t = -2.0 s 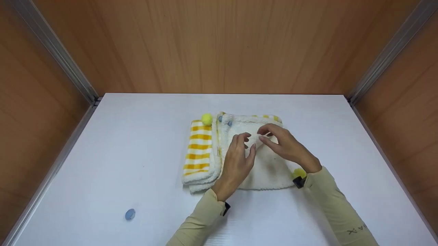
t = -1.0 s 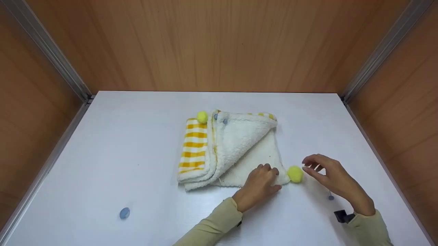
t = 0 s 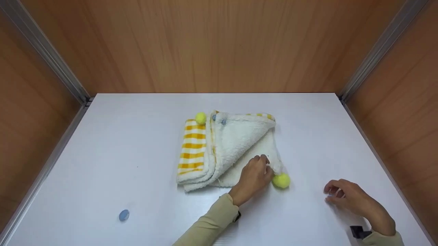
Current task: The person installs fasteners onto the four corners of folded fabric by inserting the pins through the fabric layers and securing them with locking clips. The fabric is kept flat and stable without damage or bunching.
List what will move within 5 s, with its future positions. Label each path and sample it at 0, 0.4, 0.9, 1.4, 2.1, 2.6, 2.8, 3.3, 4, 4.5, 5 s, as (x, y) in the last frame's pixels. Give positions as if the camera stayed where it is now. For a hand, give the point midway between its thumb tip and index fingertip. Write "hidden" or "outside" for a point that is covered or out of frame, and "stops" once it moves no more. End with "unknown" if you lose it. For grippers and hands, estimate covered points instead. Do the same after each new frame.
blue-headed fastener pin: (330, 196) (329, 195) (328, 195) hidden hidden hidden hidden (275, 154) hidden hidden hidden
left hand: (265, 166) (264, 157) (272, 163) (266, 152) (259, 148) (259, 145) (261, 145) (264, 147) (266, 150) (267, 153) (268, 155)
right hand: (322, 198) (323, 197) (321, 196) (318, 186) (294, 164) (280, 160) (276, 160) (272, 158) (269, 149) (267, 149) (269, 152)

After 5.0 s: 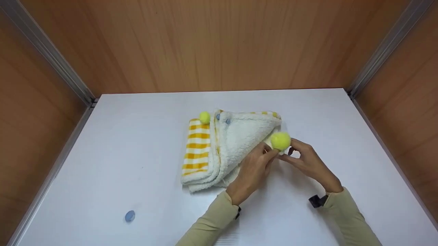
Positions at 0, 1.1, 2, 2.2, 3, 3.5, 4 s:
left hand: (274, 155) (248, 154) (181, 153) (168, 157) (137, 186) (138, 196) (136, 204)

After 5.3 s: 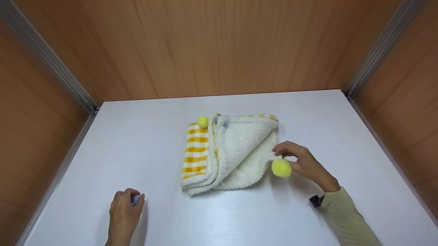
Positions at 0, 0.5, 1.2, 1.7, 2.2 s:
round blue locking clip: (136, 200) (150, 183) (180, 161) (199, 150) (223, 145)
left hand: (137, 197) (152, 181) (183, 159) (202, 149) (226, 144)

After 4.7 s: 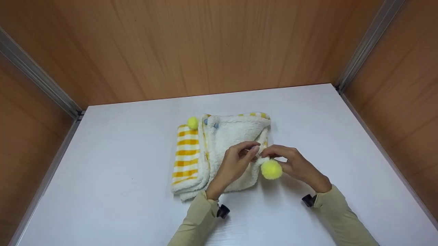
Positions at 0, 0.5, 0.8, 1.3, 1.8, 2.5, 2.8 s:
round blue locking clip: (255, 149) (259, 154) (260, 156) (266, 163) (272, 171) (280, 182) (280, 180)
left hand: (256, 147) (262, 152) (262, 154) (266, 162) (271, 172) (281, 183) (272, 171)
right hand: (261, 161) (261, 161) (263, 163) (269, 169) (273, 176) (281, 184) (277, 173)

